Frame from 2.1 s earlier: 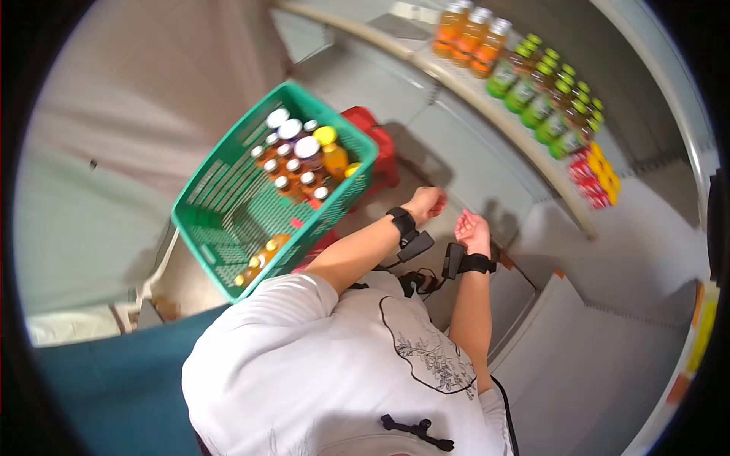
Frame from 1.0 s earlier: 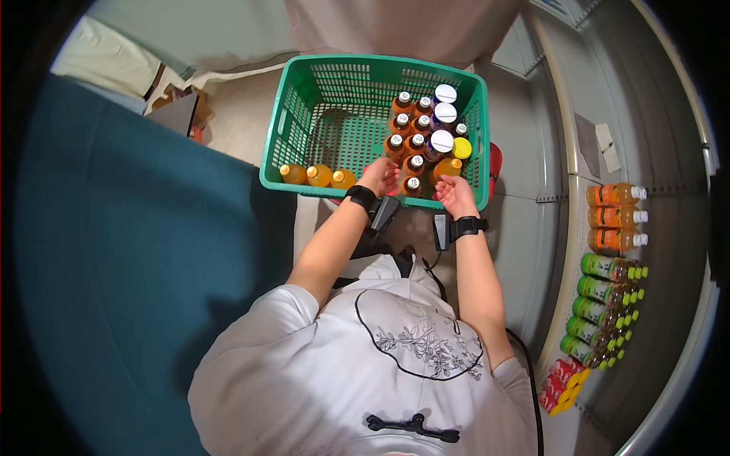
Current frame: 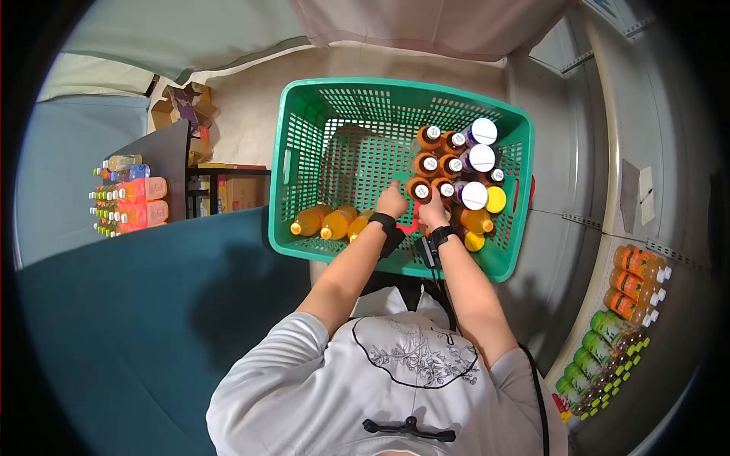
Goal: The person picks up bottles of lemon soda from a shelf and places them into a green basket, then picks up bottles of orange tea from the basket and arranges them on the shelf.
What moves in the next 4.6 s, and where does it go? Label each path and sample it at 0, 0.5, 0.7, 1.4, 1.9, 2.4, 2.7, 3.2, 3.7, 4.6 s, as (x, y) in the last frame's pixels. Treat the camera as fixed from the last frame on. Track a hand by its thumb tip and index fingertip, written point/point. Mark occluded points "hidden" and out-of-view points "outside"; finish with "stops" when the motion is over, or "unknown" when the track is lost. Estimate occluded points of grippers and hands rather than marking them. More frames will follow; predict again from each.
orange tea bottle with white cap: (417, 190) (419, 192) (418, 191) (455, 195) (551, 388) outside outside outside outside outside
left hand: (402, 202)/(397, 184) (415, 199)/(412, 172) (414, 198)/(412, 173) (447, 220)/(460, 185) (537, 409)/(565, 390) outside outside outside outside outside
right hand: (421, 207)/(433, 186) (419, 203)/(431, 178) (419, 201)/(430, 179) (454, 214)/(478, 189) (545, 410)/(570, 391) outside outside outside unknown

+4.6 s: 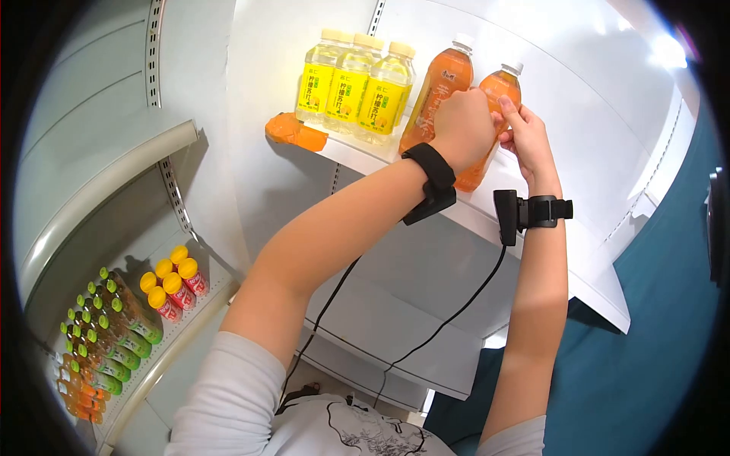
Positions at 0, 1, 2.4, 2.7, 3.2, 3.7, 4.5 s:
orange tea bottle with white cap: (490, 123) (490, 100) (477, 118) (477, 118) (477, 118) (477, 118) hidden
left hand: (496, 118)/(479, 115) (489, 125)/(484, 123) (490, 161)/(478, 161) (434, 245)/(431, 235) (213, 372)/(217, 361) (178, 420)/(179, 406) unknown
right hand: (503, 98)/(495, 109) (498, 98)/(490, 103) (529, 118)/(519, 124) (514, 242)/(491, 221) (335, 346)/(323, 345) (267, 375)/(259, 371) unknown

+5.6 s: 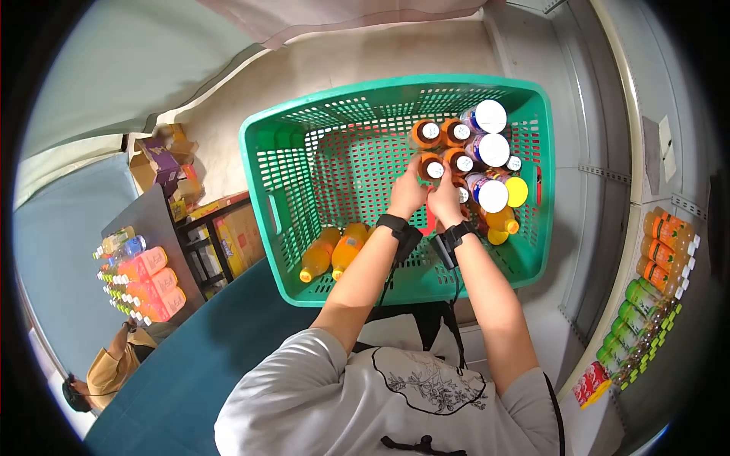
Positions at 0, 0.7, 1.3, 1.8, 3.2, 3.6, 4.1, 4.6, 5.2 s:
orange tea bottle with white cap: (429, 169) (418, 173) (417, 190) (508, 279) outside outside outside outside outside
left hand: (427, 187)/(418, 155) (419, 189)/(414, 156) (417, 214)/(419, 173) (495, 311)/(519, 254) outside outside outside outside outside
right hand: (431, 189)/(449, 158) (428, 190)/(435, 160) (426, 211)/(443, 178) (508, 317)/(542, 274) outside outside outside outside outside

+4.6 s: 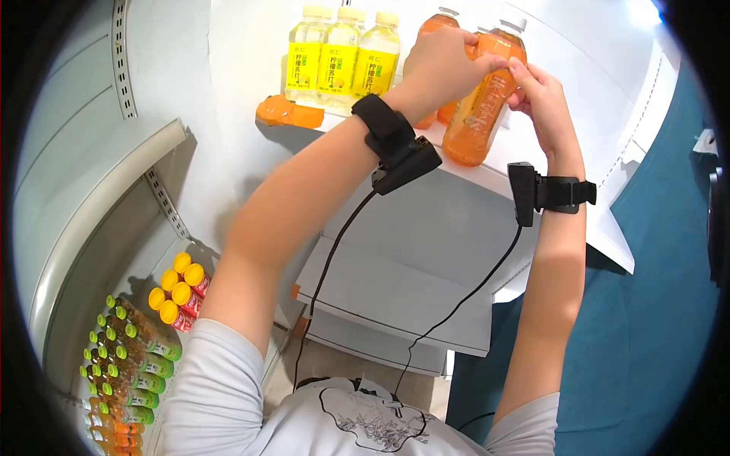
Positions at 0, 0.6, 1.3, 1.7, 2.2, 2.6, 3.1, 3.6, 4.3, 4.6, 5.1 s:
orange tea bottle with white cap: (484, 96) (486, 88) (482, 74) (480, 68) (476, 82) (468, 89) (468, 89) (468, 89) (468, 89) (468, 89) hidden
left hand: (506, 66)/(472, 46) (481, 102)/(469, 89) (470, 102)/(463, 90) (467, 105)/(460, 92) (452, 111)/(444, 107) (368, 246)/(367, 251) (329, 322)/(330, 326) (316, 368)/(314, 366) outside outside unknown
right hand: (513, 62)/(501, 72) (495, 79)/(494, 73) (483, 76)/(489, 69) (481, 76)/(486, 68) (486, 91)/(500, 79) (434, 261)/(435, 253) (407, 298)/(405, 289) (373, 339)/(367, 328) (328, 439)/(319, 434) outside outside

